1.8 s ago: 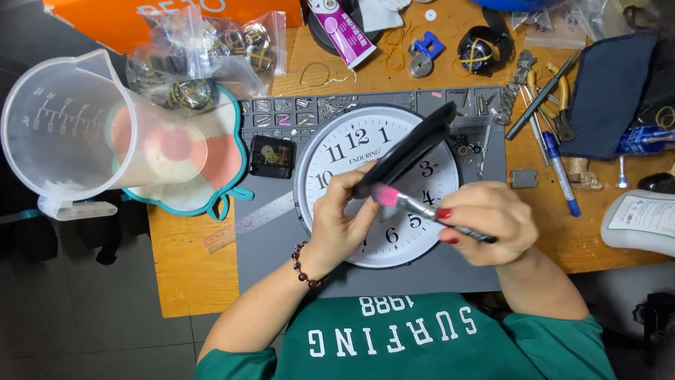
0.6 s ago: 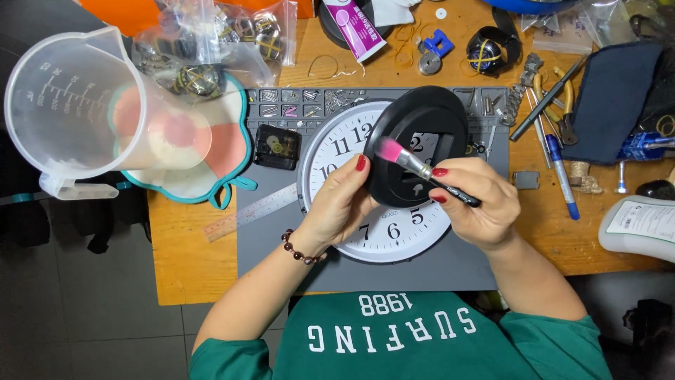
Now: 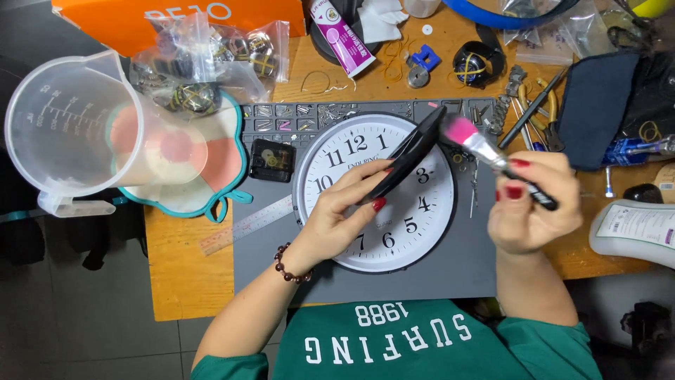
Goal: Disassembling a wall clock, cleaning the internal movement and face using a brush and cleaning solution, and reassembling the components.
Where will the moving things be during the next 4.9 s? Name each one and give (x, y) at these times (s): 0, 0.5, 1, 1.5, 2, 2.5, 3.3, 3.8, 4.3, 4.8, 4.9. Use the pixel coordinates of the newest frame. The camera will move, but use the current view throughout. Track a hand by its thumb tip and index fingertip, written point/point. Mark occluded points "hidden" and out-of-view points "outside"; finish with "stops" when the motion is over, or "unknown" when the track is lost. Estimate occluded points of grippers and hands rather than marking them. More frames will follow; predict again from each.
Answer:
round black clock back cover: (406, 155) (408, 158) (414, 163) (410, 141) (378, 157) (380, 165) (401, 185) (399, 182) (391, 170) (402, 155) (401, 152)
pink-bristled brush: (499, 161) (479, 185) (524, 109) (468, 159) (463, 166) (449, 213) (407, 204) (432, 170) (460, 172) (412, 219) (438, 197)
left hand: (376, 200)/(392, 173) (371, 200)/(390, 178) (380, 208)/(399, 190) (362, 191)/(332, 121) (356, 186)/(348, 136) (371, 205)/(370, 164) (340, 165)/(387, 174) (332, 165)/(377, 173) (317, 157)/(367, 160) (361, 179)/(371, 146) (357, 180)/(367, 144)
right hand: (519, 181)/(522, 171) (494, 202)/(497, 186) (535, 142)/(534, 112) (480, 189)/(473, 162) (476, 198)/(467, 176) (464, 239)/(460, 214) (414, 223)/(408, 206) (430, 188)/(428, 174) (476, 178)/(469, 163) (415, 226)/(410, 217) (447, 210)/(442, 197)

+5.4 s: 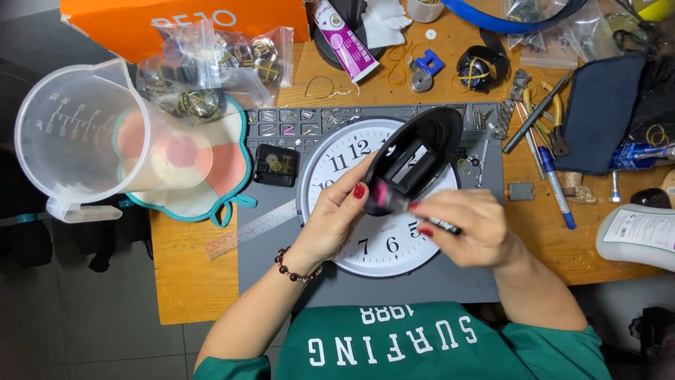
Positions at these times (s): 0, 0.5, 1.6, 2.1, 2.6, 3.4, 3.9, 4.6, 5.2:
round black clock back cover: (411, 160) (404, 156) (387, 143) (392, 151) (400, 155) (392, 149) (272, 97) (275, 88) (275, 88)
pink-bristled brush: (416, 210) (468, 177) (476, 176) (472, 167) (449, 172) (499, 212) (507, 181) (449, 136) (451, 137)
left hand: (363, 183)/(377, 152) (345, 179)/(363, 146) (320, 153)/(355, 139) (324, 154)/(361, 143) (332, 159)/(363, 150) (318, 157)/(352, 152) (222, 127)/(233, 107) (285, 191)/(268, 193) (327, 221)/(304, 188)
right hand: (419, 225)/(415, 215) (471, 173)/(466, 172) (487, 178)/(485, 174) (479, 177)/(483, 163) (448, 179)/(450, 169) (524, 200)/(508, 199) (535, 166)/(521, 172) (473, 119)/(459, 131) (476, 120)/(462, 132)

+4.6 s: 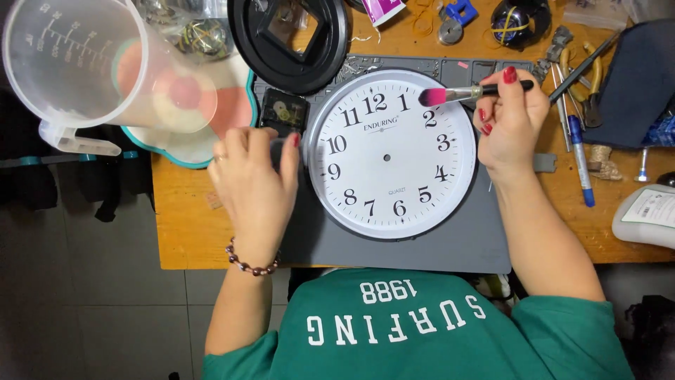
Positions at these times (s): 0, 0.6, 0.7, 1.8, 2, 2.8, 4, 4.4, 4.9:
pink-bristled brush: (476, 92) (478, 93) (480, 93) (417, 82) (346, 204) (357, 190) (484, 75) (332, 191) (389, 178)
white clock face with black rim: (387, 157) (392, 162) (394, 162) (407, 128) (397, 117) (395, 115) (399, 119) (404, 126) (383, 104)
left hand: (292, 138)/(274, 139) (335, 174)/(313, 137) (333, 171)/(293, 132) (318, 122)/(339, 108) (301, 113)/(328, 99) (304, 109)/(328, 91) (309, 112)/(330, 91) (306, 111)/(337, 93) (283, 97)/(309, 76)
right hand: (507, 72)/(488, 87) (509, 74)/(491, 88) (512, 73)/(493, 88) (413, 99)/(419, 86) (335, 217)/(350, 214) (354, 194)/(353, 189) (493, 82)/(491, 73) (333, 198)/(332, 194) (384, 179)/(405, 182)

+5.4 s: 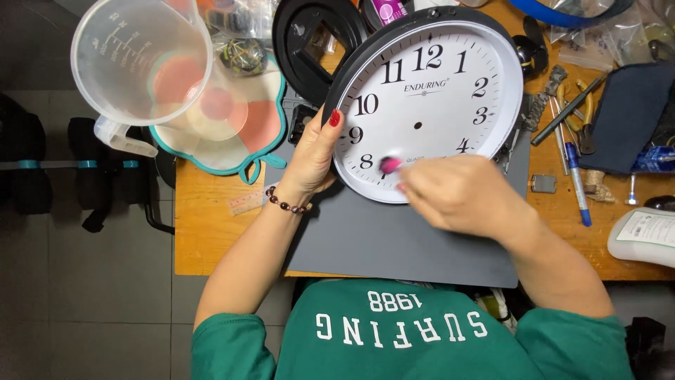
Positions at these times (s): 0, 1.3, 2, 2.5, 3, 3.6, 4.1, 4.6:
pink-bristled brush: (412, 171) (487, 108) hidden hidden (591, 128) (642, 200) (578, 188) (568, 189)
white clock face with black rim: (419, 122) (418, 120) (371, 201) (182, 300) (191, 309) (426, 203) (426, 198) (436, 197)
left hand: (338, 105)/(361, 88) (337, 104)/(358, 78) (269, 258)/(302, 220) (214, 347)/(218, 343) outside/(208, 364) (380, 199)/(375, 178) (378, 189)/(372, 169) (331, 156)/(325, 134)
right hand: (404, 182)/(414, 185) (486, 108)/(510, 124) unknown

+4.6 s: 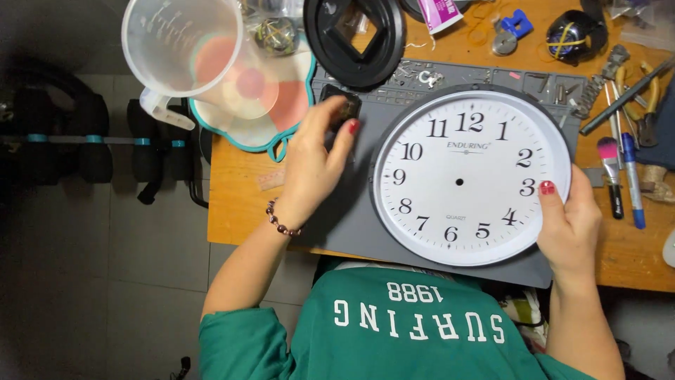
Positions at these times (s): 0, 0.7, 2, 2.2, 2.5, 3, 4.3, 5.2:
round black clock back cover: (354, 30) (354, 30) (411, 50) (444, 88) (458, 131) (449, 126) (411, 88) (451, 135)
square black clock movement: (341, 108) (353, 114) (514, 82) (517, 86) (448, 137) (441, 139) (462, 116) (442, 135)
left hand: (351, 128)/(346, 106) (346, 124)/(348, 109) (396, 105)/(395, 90) (420, 129)/(420, 118) (427, 130)/(427, 129) (418, 125)/(420, 118) (397, 113)/(414, 93) (417, 135)/(433, 125)
right hand: (547, 186)/(558, 163) (546, 169)/(553, 171) (542, 99)/(544, 76) (522, 95)/(523, 82) (509, 104)/(490, 101) (511, 92)/(471, 98) (477, 123)/(480, 101) (483, 130)/(486, 121)

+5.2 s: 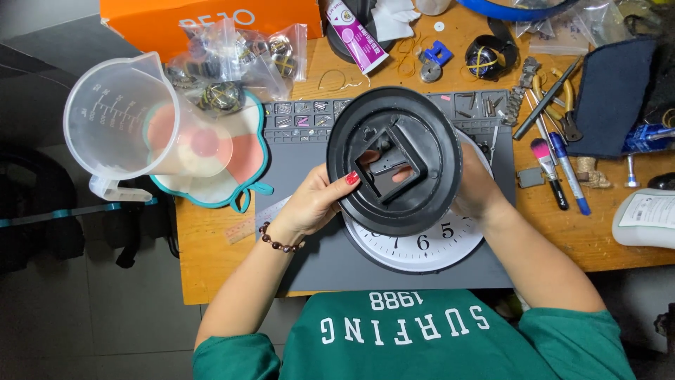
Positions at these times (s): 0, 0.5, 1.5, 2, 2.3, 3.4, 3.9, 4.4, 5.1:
round black clock back cover: (393, 161) (392, 151) (370, 151) (312, 191) (345, 218) (385, 176) (377, 159) (377, 151) (315, 122)
square black clock movement: (390, 160) (388, 152) (377, 155) (404, 160) (402, 168) (382, 172) (374, 162) (376, 156) (314, 124)
left hand: (359, 171)/(373, 158) (359, 163)/(368, 153) (325, 143)/(337, 153) (283, 152)/(306, 161) (319, 174)/(342, 175) (347, 152)/(365, 166) (335, 144)/(348, 150) (339, 144)/(354, 153) (287, 130)/(295, 122)
right hand: (412, 159)/(414, 150) (417, 134)/(416, 129) (404, 152)/(404, 146) (426, 188)/(412, 193) (419, 182)/(424, 164) (401, 161)/(398, 143) (422, 139)/(398, 144) (423, 138)/(398, 130) (500, 154)/(500, 150)

